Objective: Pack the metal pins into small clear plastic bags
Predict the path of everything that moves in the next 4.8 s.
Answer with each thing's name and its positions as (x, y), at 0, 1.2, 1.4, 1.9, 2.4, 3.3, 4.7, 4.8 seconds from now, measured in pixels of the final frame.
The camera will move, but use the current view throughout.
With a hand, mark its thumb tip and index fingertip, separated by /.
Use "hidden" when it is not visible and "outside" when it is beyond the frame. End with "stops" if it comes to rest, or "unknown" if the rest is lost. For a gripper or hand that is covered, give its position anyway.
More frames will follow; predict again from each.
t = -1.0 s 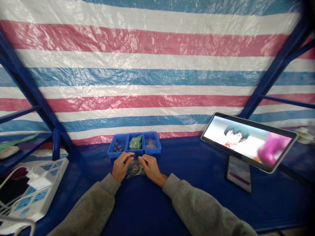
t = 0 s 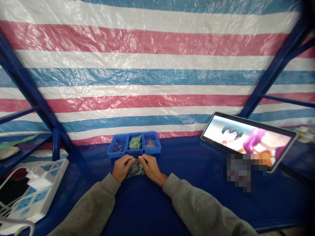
left hand: (134, 160)/(134, 162) (137, 164)/(138, 165) (137, 165)/(139, 166) (137, 164)/(139, 165) (135, 163)/(133, 172) (138, 167)/(136, 174) (134, 160)/(136, 161) (136, 163)/(137, 163)
right hand: (140, 158)/(140, 164) (140, 160)/(142, 170) (140, 160)/(142, 170) (140, 160)/(144, 171) (138, 162)/(139, 168) (140, 160)/(144, 170) stops

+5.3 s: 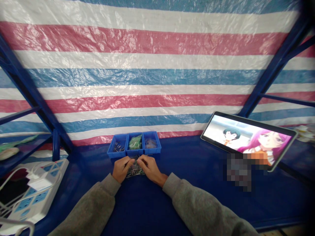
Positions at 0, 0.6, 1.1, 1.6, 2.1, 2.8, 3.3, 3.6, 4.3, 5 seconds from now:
left hand: (134, 160)/(132, 167) (135, 162)/(134, 162) (132, 158)/(131, 167) (134, 160)/(135, 159) (129, 157)/(132, 154) (132, 158)/(133, 157) (132, 159)/(134, 156) (134, 160)/(134, 159) (133, 159)/(134, 161) (123, 151)/(124, 148)
right hand: (139, 161)/(139, 166) (142, 157)/(143, 166) (140, 158)/(139, 159) (141, 157)/(139, 160) (141, 157)/(139, 161) (143, 156)/(140, 159) (137, 162)/(136, 163) (142, 157)/(140, 162) (141, 158)/(140, 164) (139, 159)/(139, 165)

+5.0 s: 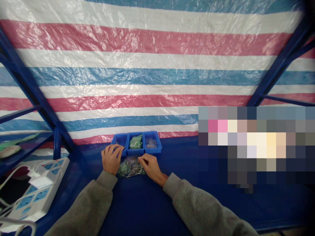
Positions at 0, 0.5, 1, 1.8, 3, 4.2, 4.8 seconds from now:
left hand: (123, 150)/(124, 148) (134, 159)/(127, 158) (132, 161)/(130, 161) (129, 155)/(130, 154) (136, 159)/(137, 160) stops

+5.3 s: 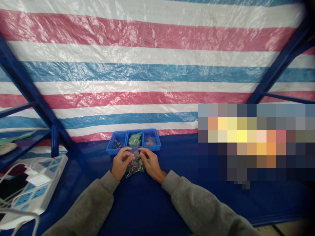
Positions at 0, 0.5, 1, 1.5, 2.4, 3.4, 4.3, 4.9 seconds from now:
left hand: (134, 156)/(131, 150) (135, 157)/(136, 154) (135, 158)/(137, 157) (135, 158)/(134, 158) (136, 159)/(136, 159) (134, 158)/(136, 157) (131, 156)/(129, 148) (133, 158)/(134, 156)
right hand: (142, 155)/(138, 152) (141, 155)/(138, 156) (140, 156)/(138, 157) (139, 157)/(137, 157) (140, 157)/(138, 156) (140, 156)/(139, 159) (140, 157)/(138, 150) (140, 156)/(138, 158)

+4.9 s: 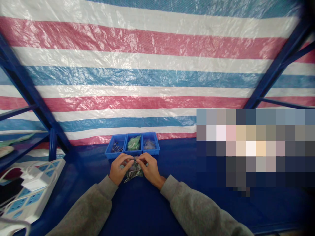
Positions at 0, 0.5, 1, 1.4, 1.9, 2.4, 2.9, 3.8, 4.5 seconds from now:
right hand: (138, 161)/(137, 162) (142, 158)/(138, 154) (138, 162)/(136, 160) stops

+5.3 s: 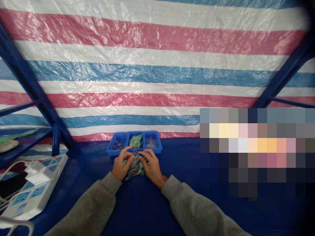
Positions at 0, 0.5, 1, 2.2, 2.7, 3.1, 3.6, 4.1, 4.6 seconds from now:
left hand: (133, 157)/(132, 147) (129, 154)/(133, 151) (135, 158)/(136, 158) (131, 155)/(133, 154) (135, 163)/(134, 162) (138, 177)/(136, 169) (137, 171)/(136, 169) (135, 162)/(136, 163) (131, 156)/(132, 158)
right hand: (143, 158)/(138, 153) (141, 157)/(139, 156) (142, 158)/(140, 157) (152, 148)/(151, 144) (142, 162)/(144, 160) (142, 159)/(142, 160) (144, 157)/(143, 160) (144, 157)/(142, 160) (141, 158)/(138, 155)

